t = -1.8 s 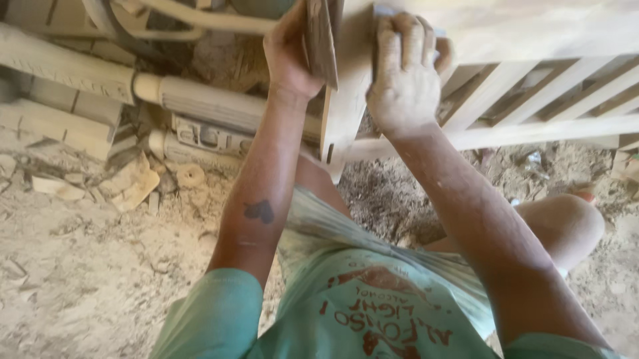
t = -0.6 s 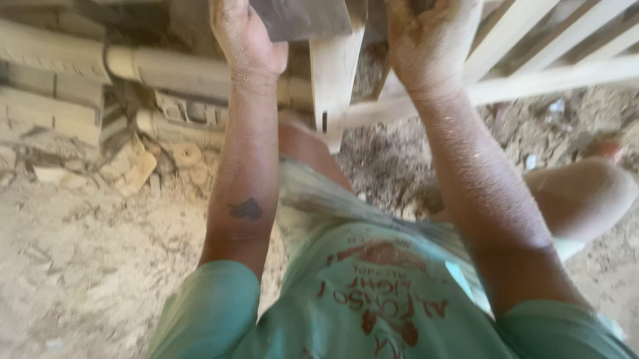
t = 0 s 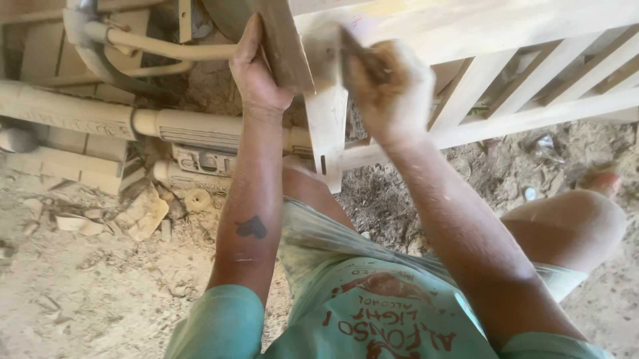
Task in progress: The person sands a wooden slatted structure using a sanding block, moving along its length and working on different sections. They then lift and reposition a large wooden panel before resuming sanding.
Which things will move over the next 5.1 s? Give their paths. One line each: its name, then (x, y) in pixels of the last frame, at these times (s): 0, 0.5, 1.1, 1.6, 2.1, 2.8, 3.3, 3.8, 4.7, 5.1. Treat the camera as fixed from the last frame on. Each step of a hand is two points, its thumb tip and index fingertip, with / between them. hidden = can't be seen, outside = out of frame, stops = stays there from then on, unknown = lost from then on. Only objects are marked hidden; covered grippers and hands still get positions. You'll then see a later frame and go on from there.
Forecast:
larger gray metal scraper plate: (287, 45) (284, 44) (282, 43) (278, 41) (277, 32) (272, 21) (273, 25) (331, 47) (474, 151) (463, 151)
smaller gray metal scraper plate: (361, 54) (423, 28) hidden hidden hidden hidden hidden (598, 46) hidden hidden
left hand: (246, 21)/(264, 7) (249, 29)/(265, 15) (246, 31)/(264, 16) (245, 30)/(266, 15) (248, 38)/(267, 19) (242, 31)/(265, 8) (250, 32)/(269, 11) (323, 82)/(299, 47) (439, 150)/(444, 131) (433, 145)/(443, 126)
right hand: (363, 50)/(369, 65) (418, 29)/(421, 27) unknown

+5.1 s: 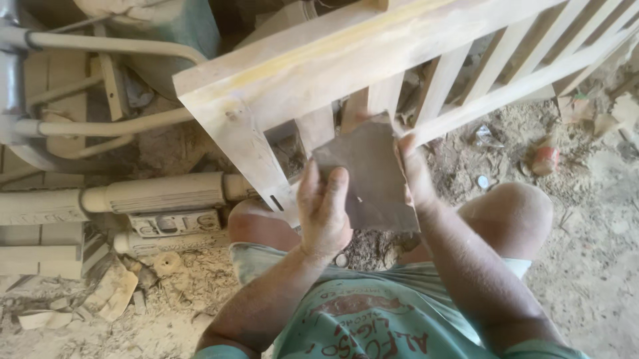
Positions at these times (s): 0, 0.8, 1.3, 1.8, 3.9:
larger gray metal scraper plate: (367, 177) (351, 168) (362, 201) (363, 191) (214, 130)
smaller gray metal scraper plate: hidden (372, 171) (397, 153) (390, 179) hidden
left hand: (340, 178)/(344, 160) (348, 198)/(346, 160) (343, 189)/(341, 165) (346, 179)/(345, 158) (165, 104)/(178, 102)
right hand: (406, 136)/(376, 110) (364, 162)/(374, 166) (394, 124)/(402, 87) (386, 136)/(377, 123) (358, 76)/(342, 83)

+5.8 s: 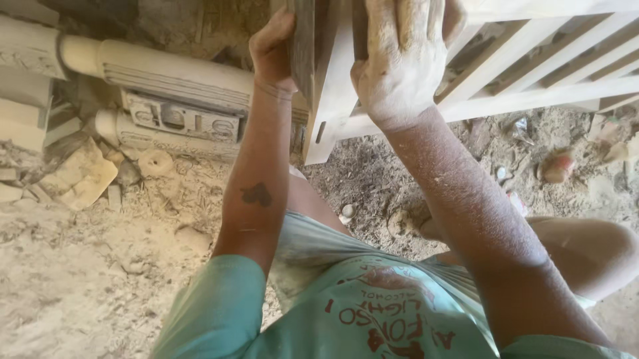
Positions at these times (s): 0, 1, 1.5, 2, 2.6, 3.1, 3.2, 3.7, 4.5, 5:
larger gray metal scraper plate: (305, 45) (304, 48) (309, 49) (308, 37) (307, 38) (313, 38) (312, 43) (314, 60) (320, 45) (311, 44)
smaller gray metal scraper plate: hidden (437, 51) (402, 26) (425, 14) (393, 63) (419, 19) (416, 27) (385, 42) (413, 45) (398, 65)
left hand: (287, 8)/outside (286, 24)/outside (291, 24)/(317, 8) (288, 31)/(311, 17) (289, 22)/outside (292, 27)/(311, 13) (292, 27)/(306, 10) (295, 30)/(310, 17) (296, 28)/(318, 14) (291, 29)/(315, 11)
right hand: (394, 36)/outside (435, 40)/(436, 11) (395, 26)/(406, 1) (422, 9)/outside (387, 61)/(389, 33) (400, 27)/(399, 4) (394, 39)/(390, 19) (389, 22)/(402, 4) (406, 38)/(406, 18) (405, 47)/(391, 19)

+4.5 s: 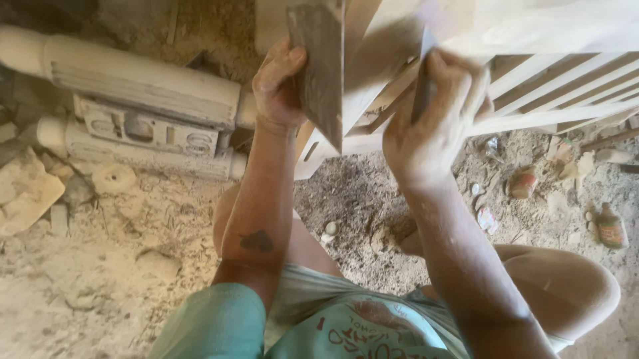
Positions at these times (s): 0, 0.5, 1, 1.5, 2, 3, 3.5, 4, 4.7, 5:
larger gray metal scraper plate: (319, 70) (310, 68) (320, 103) (316, 78) (301, 77) (302, 91) (414, 76) (518, 229) (564, 242) (502, 248)
smaller gray metal scraper plate: (423, 75) (410, 95) (401, 89) (430, 68) (364, 72) (429, 78) (501, 132) (528, 206) (547, 258) (552, 231)
left hand: (293, 50)/(319, 37) (288, 52)/(315, 33) (293, 56)/(312, 37) (293, 58)/(316, 48) (282, 57)/(318, 35) (282, 61)/(305, 48) (372, 97)/(378, 60) (507, 209)/(508, 215) (560, 267)/(561, 252) (499, 253)/(500, 243)
right hand: (415, 66)/(418, 46) (417, 77)/(405, 47) (385, 82)/(393, 61) (426, 69)/(433, 50) (375, 88)/(379, 51) (439, 49)/(422, 30) (480, 148)/(517, 127) (630, 202)/(558, 159) (529, 260)/(567, 256) (544, 237)/(543, 223)

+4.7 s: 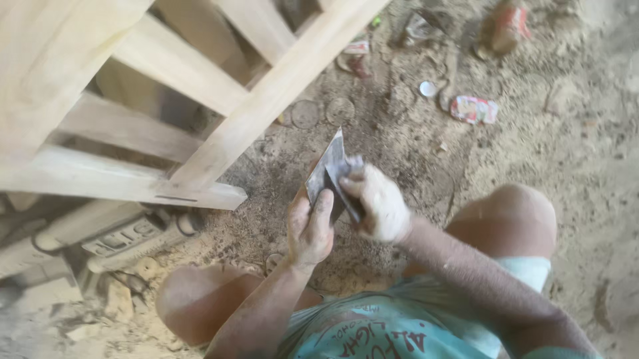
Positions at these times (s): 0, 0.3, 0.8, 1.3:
larger gray metal scraper plate: (326, 170) (337, 192) (376, 226) (522, 333)
smaller gray metal scraper plate: (345, 189) (424, 125) (453, 230) outside
left hand: (328, 202)/(337, 179) (327, 203)/(329, 190) (359, 212)/(357, 197) (466, 304)/(445, 271)
right hand: (346, 197)/(347, 180) (421, 137)/(399, 126) (388, 171)/(375, 166) outside

